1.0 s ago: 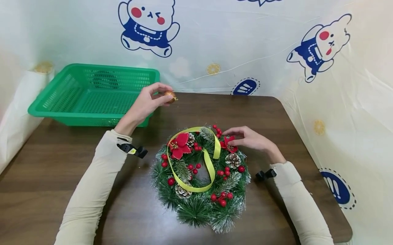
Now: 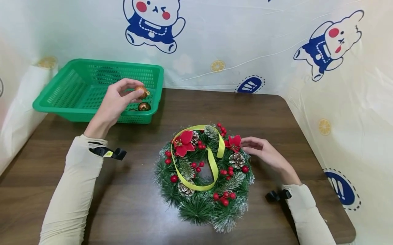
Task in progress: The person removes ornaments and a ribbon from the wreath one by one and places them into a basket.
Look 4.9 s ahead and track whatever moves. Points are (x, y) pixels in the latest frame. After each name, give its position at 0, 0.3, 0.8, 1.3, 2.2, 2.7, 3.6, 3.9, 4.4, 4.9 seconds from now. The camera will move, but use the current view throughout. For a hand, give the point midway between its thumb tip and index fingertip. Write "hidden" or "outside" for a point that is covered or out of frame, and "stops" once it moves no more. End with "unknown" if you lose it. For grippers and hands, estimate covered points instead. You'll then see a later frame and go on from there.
gold ball ornament: (141, 92) (139, 92) (130, 89) (117, 88) (103, 91) (104, 94) (111, 103) stops
left hand: (137, 88) (134, 87) (123, 84) (113, 84) (97, 86) (98, 87) (102, 84) (104, 83) (111, 83) (116, 85)

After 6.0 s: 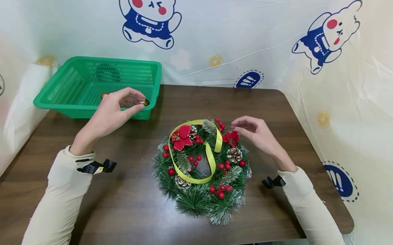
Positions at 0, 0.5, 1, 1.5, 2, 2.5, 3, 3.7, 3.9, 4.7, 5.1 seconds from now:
yellow ribbon: (170, 137) (170, 137) (170, 137) (171, 137) (173, 118) (175, 122) (172, 118) (174, 119) (174, 128) (173, 103) (172, 111)
left hand: (138, 102) (147, 120) (168, 144) (166, 144) (164, 130) (156, 122) (148, 121) (143, 128) (144, 138) (144, 123) (139, 120)
right hand: (229, 127) (218, 123) (210, 127) (208, 129) (216, 121) (225, 111) (230, 107) (237, 104) (240, 102) stops

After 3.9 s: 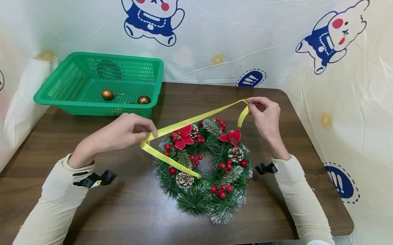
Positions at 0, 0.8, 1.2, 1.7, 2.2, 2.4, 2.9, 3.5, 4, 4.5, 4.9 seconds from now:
yellow ribbon: (175, 127) (175, 102) (174, 110) (173, 101) (170, 95) (166, 91) (154, 88) (122, 73) (106, 70) (103, 69) (102, 69)
left hand: (146, 137) (146, 121) (140, 118) (129, 103) (117, 93) (108, 88) (98, 79) (78, 63) (70, 59) (68, 52) (63, 52)
right hand: (243, 101) (243, 102) (245, 100) (245, 99) (247, 98) (240, 100) (217, 94) (180, 73) (157, 66) (145, 67) (140, 71)

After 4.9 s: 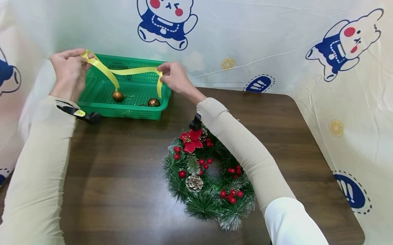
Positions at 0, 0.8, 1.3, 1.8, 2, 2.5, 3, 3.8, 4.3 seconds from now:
yellow ribbon: (121, 72) (131, 92) stops
green Christmas wreath: (212, 174) (212, 174) (212, 174) (212, 174) (212, 174) (212, 174) (212, 174) (212, 174) (216, 161)
left hand: (81, 54) (91, 83) (95, 82) (103, 82) (110, 83) (129, 96) (147, 124) (184, 171) (186, 161)
right hand: (153, 73) (150, 86) (164, 85) (186, 85) (197, 89) (227, 108) (242, 135) (237, 180) (235, 166)

